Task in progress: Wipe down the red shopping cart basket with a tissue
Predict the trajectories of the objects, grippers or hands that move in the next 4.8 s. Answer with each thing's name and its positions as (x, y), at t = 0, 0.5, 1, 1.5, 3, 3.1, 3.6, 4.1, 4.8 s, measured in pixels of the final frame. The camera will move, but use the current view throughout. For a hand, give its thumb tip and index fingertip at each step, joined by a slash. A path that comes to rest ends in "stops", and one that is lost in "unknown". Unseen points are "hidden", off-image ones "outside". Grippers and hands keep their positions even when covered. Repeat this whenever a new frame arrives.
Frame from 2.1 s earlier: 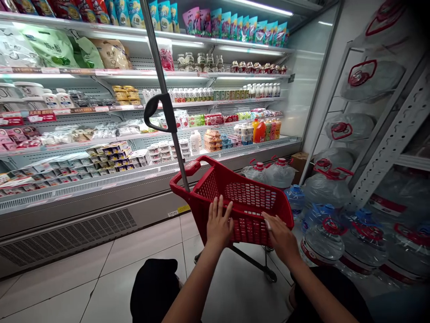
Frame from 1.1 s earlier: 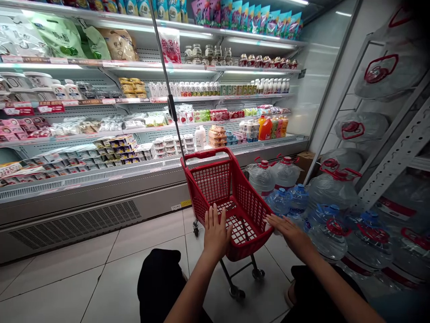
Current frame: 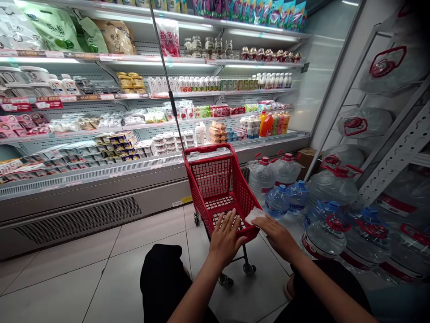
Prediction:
red shopping cart: (220, 193) (216, 198) (226, 196) (236, 200) (230, 196) (229, 196) (235, 189) (239, 191) (238, 193)
white tissue: (255, 216) (220, 231) (251, 193) (258, 203) (277, 197) (276, 195) (283, 174) (248, 188) (249, 184)
left hand: (244, 236)/(242, 216) (210, 222)/(204, 204) (224, 231)/(225, 214) (230, 228)/(225, 206) (234, 203)/(232, 189) (247, 206)/(245, 190) (241, 201)/(238, 190) (236, 195)/(226, 172) (222, 189)/(223, 171)
right hand: (270, 230)/(249, 219) (235, 250)/(217, 248) (262, 207)/(246, 198) (267, 211)/(251, 201) (302, 213)/(279, 203) (296, 209)/(277, 198) (287, 181)/(276, 171) (252, 196)/(239, 186) (253, 193)/(243, 181)

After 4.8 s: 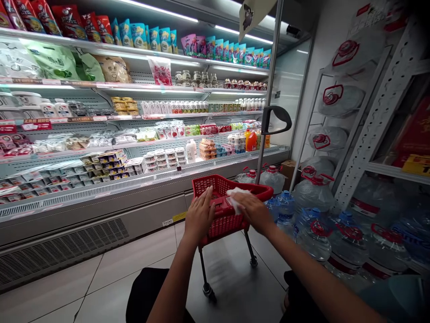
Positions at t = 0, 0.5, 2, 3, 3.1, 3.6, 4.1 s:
red shopping cart: (227, 206) (222, 201) (213, 204) (222, 210) (219, 213) (221, 214) (225, 215)
white tissue: (236, 197) (233, 194) (230, 201) (228, 218) (228, 220) (245, 223) (261, 226)
left hand: (212, 204)/(213, 187) (227, 204)/(226, 193) (212, 203)/(216, 205) (208, 219)/(216, 200) (209, 221)/(216, 205) (206, 217)/(209, 206) (209, 221)/(212, 212)
right hand: (240, 206)/(231, 195) (237, 207)/(228, 196) (240, 204)/(234, 194) (221, 227)/(213, 213) (234, 224)/(226, 212) (217, 227)/(210, 213) (266, 230)/(259, 216)

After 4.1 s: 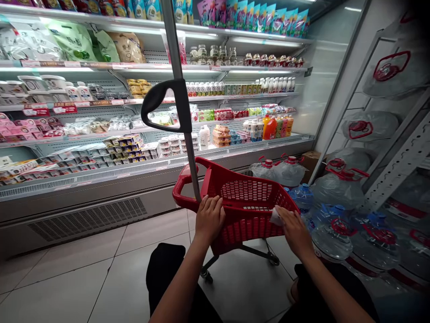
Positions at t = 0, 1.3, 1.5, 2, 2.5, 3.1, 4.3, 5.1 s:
red shopping cart: (239, 202) (242, 201) (239, 201) (236, 198) (230, 199) (228, 196) (223, 196) (218, 205)
white tissue: (276, 216) (250, 211) (287, 218) (252, 218) (251, 228) (249, 234) (252, 226) (237, 218)
left hand: (222, 207)/(225, 198) (234, 215)/(240, 196) (229, 211)/(233, 195) (236, 218)/(241, 202) (240, 220)/(234, 205) (244, 225)/(237, 207) (234, 232)/(232, 211) (228, 251)/(227, 224)
right hand: (282, 221)/(274, 206) (260, 220)/(248, 204) (294, 226)/(281, 209) (263, 227)/(249, 210) (275, 249)/(255, 234) (264, 250)/(248, 232) (268, 234)/(251, 226) (245, 218)/(233, 215)

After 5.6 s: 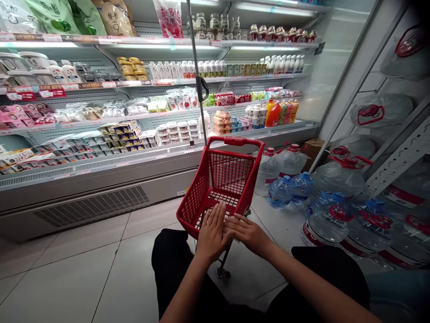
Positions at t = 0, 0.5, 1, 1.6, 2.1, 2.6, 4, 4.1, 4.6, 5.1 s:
red shopping cart: (222, 187) (226, 188) (234, 190) (238, 188) (238, 189) (241, 188) (235, 192) (236, 192) (235, 190) (234, 183)
white tissue: (230, 221) (224, 212) (261, 182) (246, 197) (251, 195) (280, 170) (262, 185) (279, 177) (254, 190) (234, 196)
left hand: (236, 231)/(227, 206) (226, 220)/(219, 199) (220, 215)/(216, 197) (219, 215)/(218, 197) (222, 219)/(235, 208) (223, 218)/(231, 206) (238, 218)/(240, 201) (236, 216)/(238, 199) (244, 214)/(248, 195) (227, 218)/(228, 200)
right hand: (235, 230)/(222, 225) (236, 217)/(224, 209) (279, 191)/(265, 180) (264, 203)/(248, 193) (263, 203)/(249, 192) (296, 182)/(282, 170) (284, 199)/(265, 187) (299, 194)/(281, 180) (272, 202)/(256, 190) (247, 208)/(233, 196)

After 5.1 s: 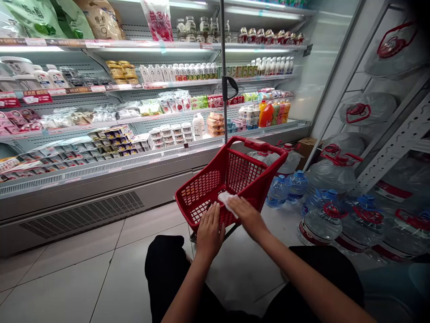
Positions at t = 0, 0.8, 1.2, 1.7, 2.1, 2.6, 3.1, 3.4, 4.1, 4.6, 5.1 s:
red shopping cart: (226, 187) (223, 184) (223, 187) (222, 183) (228, 182) (237, 186) (241, 186) (237, 187) (230, 194) (227, 195) (227, 197)
white tissue: (227, 200) (227, 202) (230, 221) (240, 212) (240, 222) (246, 220) (252, 221) (265, 221) (269, 207) (225, 206) (230, 203)
left hand: (220, 223)/(221, 204) (212, 231)/(212, 213) (215, 231)/(217, 215) (216, 216)/(218, 204) (234, 227)/(238, 209) (242, 224)/(245, 206) (232, 207)/(235, 189) (235, 211)/(240, 192) (223, 213)/(230, 193) (225, 218)/(226, 195) (214, 210)/(213, 189)
right hand: (241, 211)/(226, 200) (241, 207)/(228, 197) (242, 220)/(231, 217) (255, 225)/(242, 211) (248, 231)/(237, 216) (256, 235)/(251, 217) (263, 232)/(252, 215) (273, 231)/(264, 215) (279, 216)/(271, 202) (237, 216)/(227, 200) (241, 211)/(231, 196)

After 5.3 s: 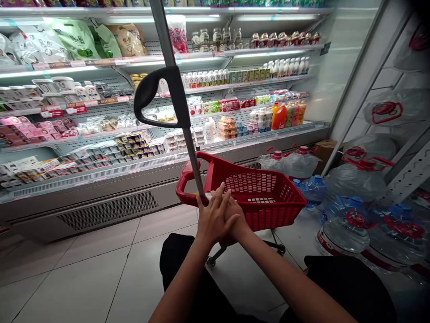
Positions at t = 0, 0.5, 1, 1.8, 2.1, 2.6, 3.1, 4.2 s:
red shopping cart: (242, 197) (242, 198) (243, 196) (243, 196) (242, 196) (246, 194) (243, 195) (244, 188)
white tissue: (209, 196) (269, 207) (225, 194) (227, 212) (238, 203) (240, 206) (274, 205) (245, 202)
left hand: (236, 212)/(231, 189) (233, 214)/(229, 194) (235, 214)/(229, 192) (224, 218)/(226, 192) (226, 219)/(230, 193) (230, 218)/(238, 196) (229, 214)/(234, 200) (230, 203)/(231, 191)
right hand: (219, 209)/(214, 193) (285, 207)/(277, 193) (230, 215)/(225, 197) (233, 212)/(225, 195) (250, 215)/(238, 200) (247, 214)/(236, 195) (283, 216)/(275, 201) (259, 212)/(245, 194)

